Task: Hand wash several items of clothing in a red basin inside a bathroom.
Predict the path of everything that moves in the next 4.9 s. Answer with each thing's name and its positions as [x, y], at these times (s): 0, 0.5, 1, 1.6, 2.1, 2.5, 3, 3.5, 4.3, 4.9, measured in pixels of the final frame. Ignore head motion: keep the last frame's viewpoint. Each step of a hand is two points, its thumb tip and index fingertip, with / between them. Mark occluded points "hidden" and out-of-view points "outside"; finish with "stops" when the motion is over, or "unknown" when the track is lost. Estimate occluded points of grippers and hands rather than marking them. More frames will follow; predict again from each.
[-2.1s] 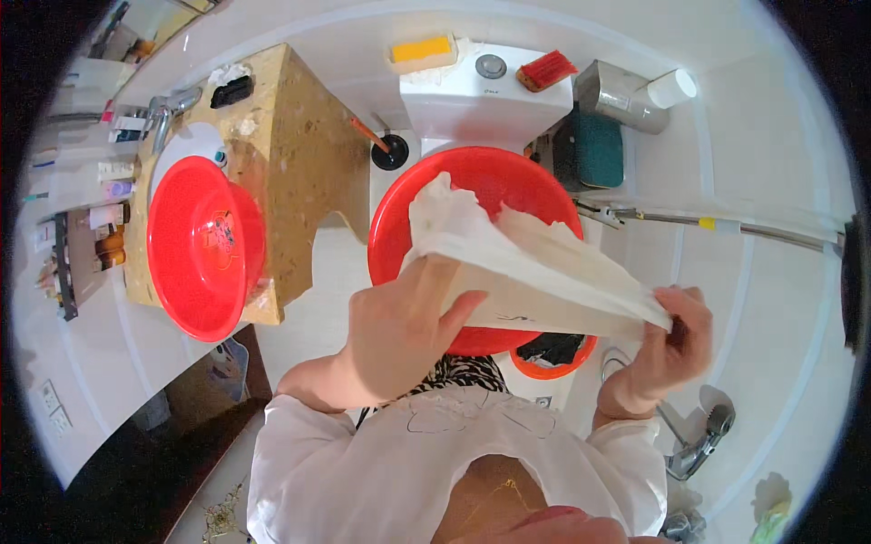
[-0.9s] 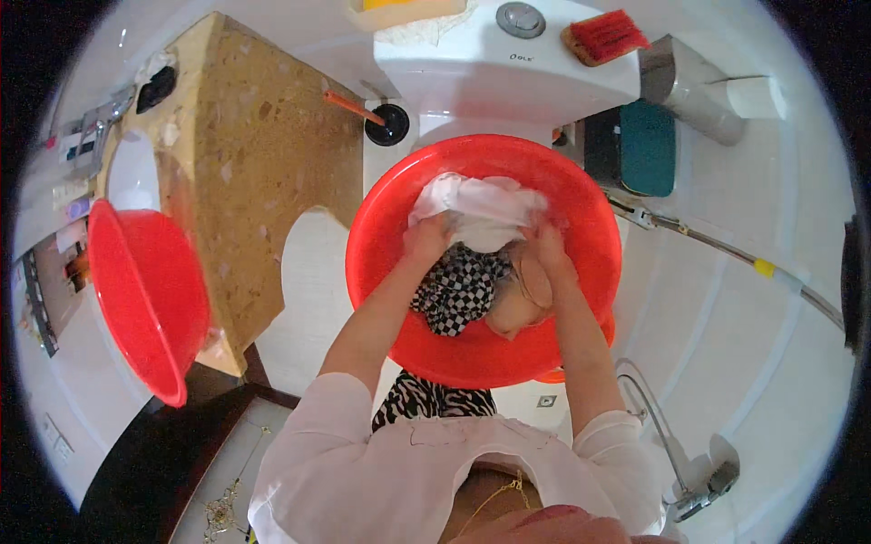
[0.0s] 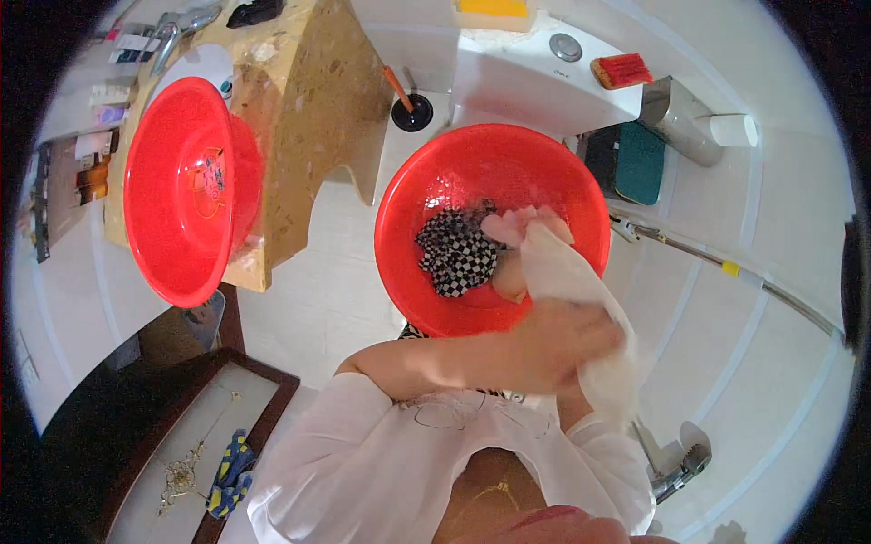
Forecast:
white garment: [569, 283] [491, 193] [501, 194] [496, 226] [540, 252] [553, 262] [540, 250] [535, 264] [559, 268] [573, 274]
left hand: [591, 369]/[603, 341] [461, 209]/[458, 180] [492, 206]/[500, 182] [480, 185]/[502, 198] [524, 237]/[542, 249] [535, 244]/[562, 252] [519, 275]/[520, 247] [515, 272]/[532, 243] [537, 251]/[543, 245] [566, 343]/[575, 335]
right hand: [538, 242]/[534, 227] [537, 219]/[534, 187] [515, 210]/[515, 180] [507, 279]/[504, 270] [574, 233]/[574, 218] [558, 254]/[553, 244] [549, 221]/[557, 217] [529, 254]/[533, 248] [585, 279]/[580, 272] [556, 237]/[554, 252]

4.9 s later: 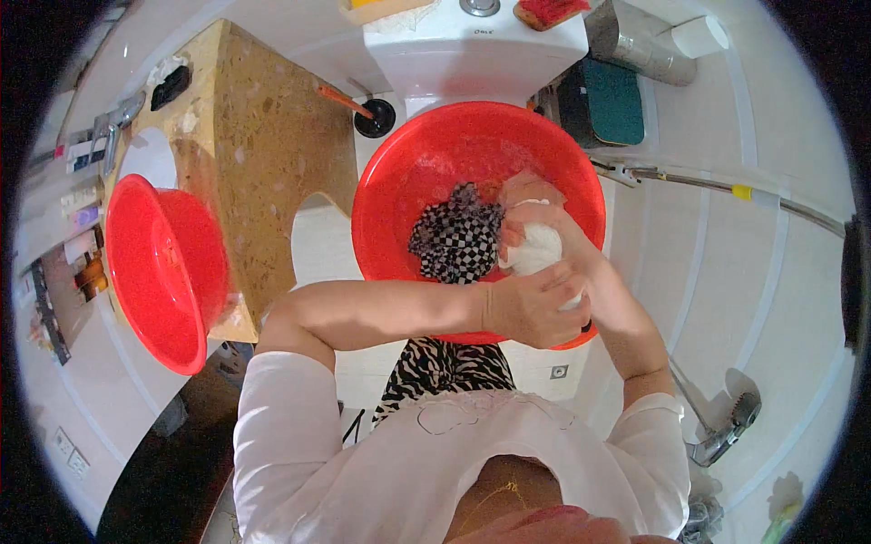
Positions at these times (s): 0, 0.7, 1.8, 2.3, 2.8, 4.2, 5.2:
white garment: [536, 252] [523, 207] [174, 281] [174, 281] [174, 281] [174, 281] hidden
black and white checkered garment: [457, 238] [457, 238] [463, 236] [476, 227] [463, 173] [478, 193] [479, 191]
left hand: [560, 326]/[567, 314] [507, 222]/[501, 173] [307, 251]/[299, 238] [424, 260]/[419, 245] [460, 200]/[456, 172] [403, 243]/[399, 244] [477, 175]/[476, 175]
right hand: [513, 212]/[518, 229] [551, 184]/[530, 178] [481, 249]/[487, 237] [538, 242]/[542, 229] [492, 194]/[490, 168] [562, 207]/[566, 199] [521, 203]/[530, 195]

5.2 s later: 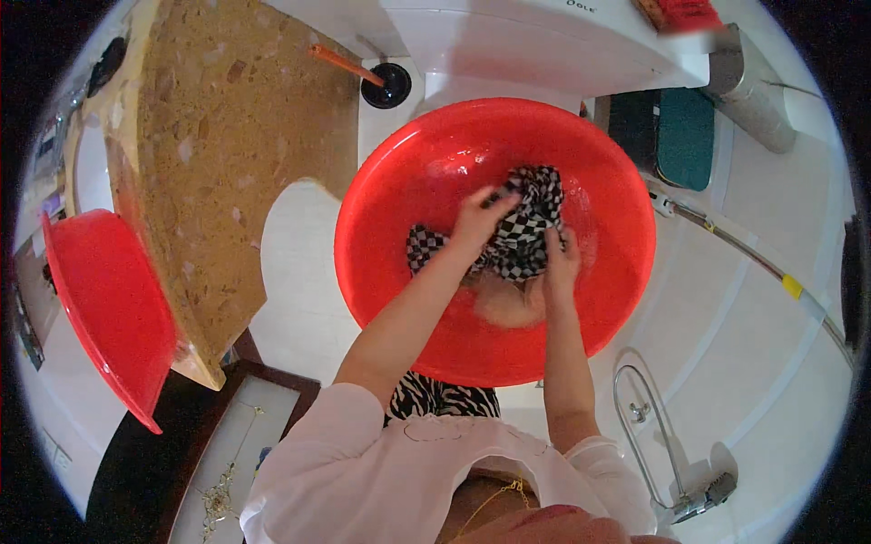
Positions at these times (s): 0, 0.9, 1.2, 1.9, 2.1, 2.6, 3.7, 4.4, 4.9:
black and white checkered garment: [514, 231] [499, 226] [505, 211] [494, 215] [500, 200] [488, 199] [501, 213] [492, 230] [503, 213]
left hand: [511, 198]/[508, 193] [476, 226]/[469, 203] [481, 219]/[475, 194] [478, 255]/[468, 242] [495, 235]/[481, 190] [483, 210]/[475, 197] [490, 228]/[488, 178] [494, 213]/[494, 191] [473, 224]/[452, 204]
right hand: [556, 235]/[567, 226] [490, 233]/[503, 224] [487, 193]/[496, 187] [537, 220]/[552, 200] [521, 212]/[543, 182] [481, 213]/[492, 217] [529, 223]/[533, 192] [506, 208]/[510, 198] [560, 188]/[567, 174]

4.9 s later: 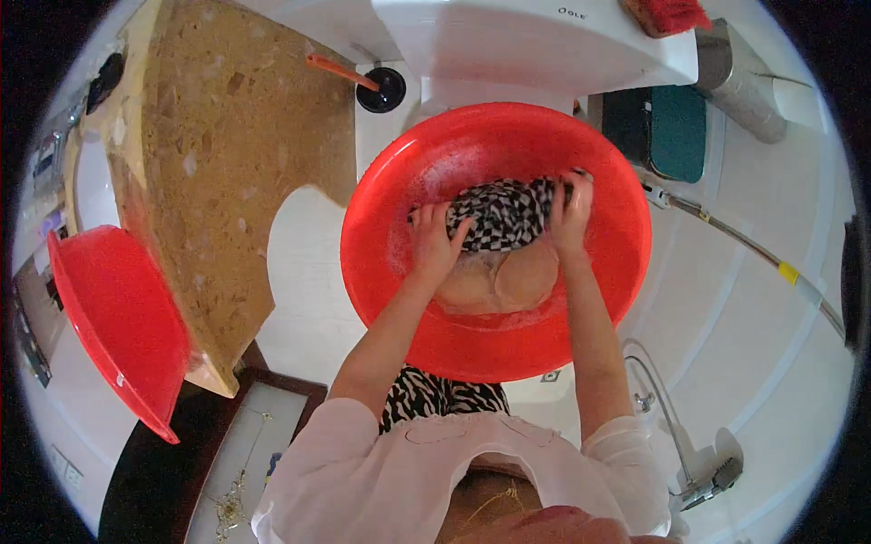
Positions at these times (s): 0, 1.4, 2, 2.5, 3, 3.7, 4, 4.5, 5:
black and white checkered garment: [501, 214] [504, 210] [506, 185] [501, 187] [487, 216] [501, 213] [497, 201] [505, 212] [482, 221]
left hand: [472, 225]/[451, 207] [453, 236]/[460, 210] [505, 222]/[506, 191] [484, 197]/[487, 183] [454, 252]/[456, 226] [487, 206]/[490, 189] [505, 210]/[493, 186] [481, 246]/[469, 217] [488, 223]/[468, 191]
right hand: [555, 186]/[561, 172] [564, 180]/[568, 179] [524, 206]/[551, 187] [510, 181]/[522, 186] [518, 221]/[525, 187] [492, 234]/[502, 226] [518, 183]/[531, 182] [545, 238]/[557, 205] [470, 258]/[483, 242]

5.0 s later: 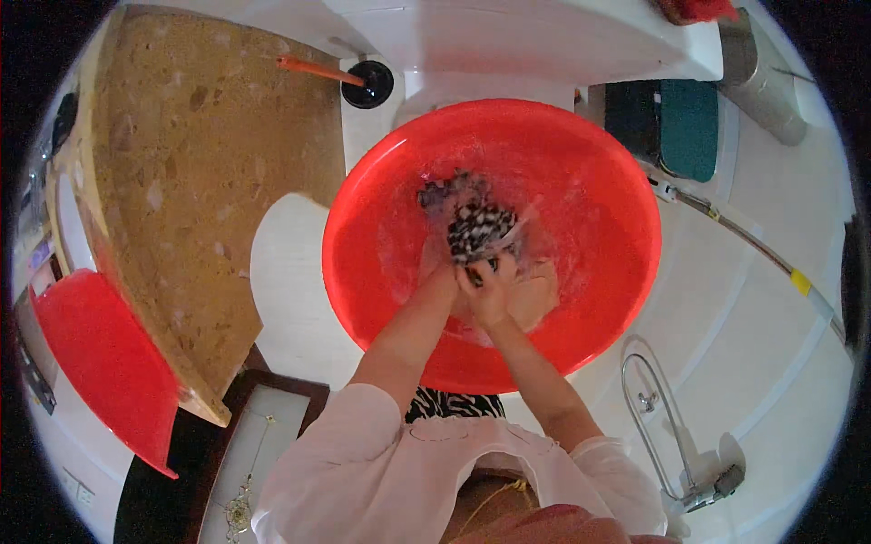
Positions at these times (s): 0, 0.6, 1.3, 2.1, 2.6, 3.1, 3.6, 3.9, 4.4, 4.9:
black and white checkered garment: [476, 226] [485, 199] [489, 224] [512, 236] [629, 345] [533, 259] [565, 348] [527, 270] [507, 221] [502, 216]
left hand: [484, 226]/[462, 193] [485, 224]/[460, 201] [484, 211]/[497, 182] [459, 264]/[440, 228] [479, 297]/[478, 270] [487, 259]/[484, 242] [384, 367]/[419, 368] [437, 283]/[432, 226] [502, 204]/[493, 164] [487, 225]/[494, 196]
right hand: [465, 266]/[478, 250] [510, 188]/[521, 175] [487, 251]/[498, 228] [597, 206]/[594, 209] [677, 369]/[666, 331] [548, 277]/[566, 242] [691, 399]/[694, 407] [630, 313]/[634, 277] [523, 201]/[507, 177] [536, 205]/[543, 168]

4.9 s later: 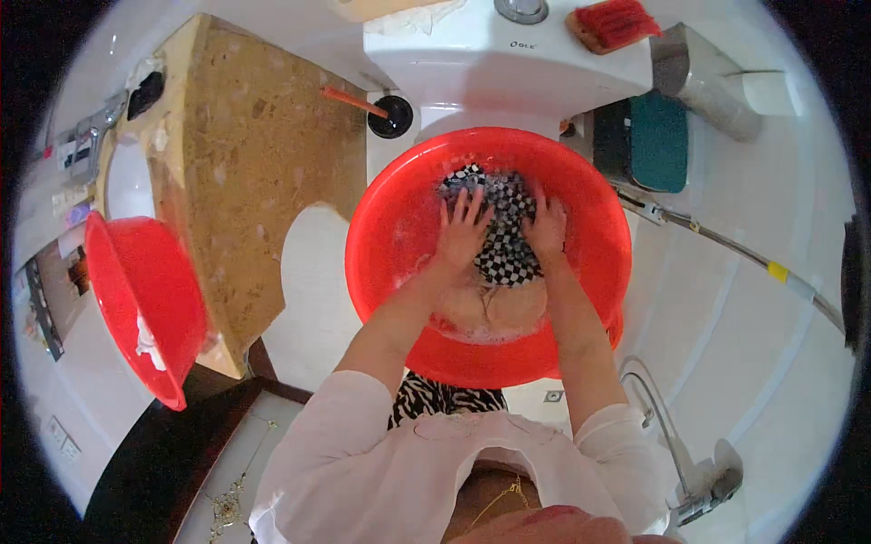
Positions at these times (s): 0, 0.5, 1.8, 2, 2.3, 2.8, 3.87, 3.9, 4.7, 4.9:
black and white checkered garment: [501, 228] [520, 287] [529, 313] [505, 337] [552, 402] outside [505, 212] [503, 217] [490, 228] [486, 217]
left hand: [487, 235]/[494, 211] [428, 328]/[424, 325] [448, 382]/[457, 374] [417, 387]/[428, 380] [374, 521]/[394, 525] outside [484, 218]/[483, 188] [478, 218]/[477, 190] [470, 217]/[465, 211] [477, 212]/[474, 204]
right hand: [531, 220]/[536, 189] [593, 292]/[602, 273] [604, 304]/[599, 292] [579, 330]/[570, 315] [672, 321]/[666, 304] [715, 540]/[738, 535] [528, 213]/[539, 186] [529, 213]/[540, 185] [475, 248]/[487, 237] [480, 214]/[492, 207]

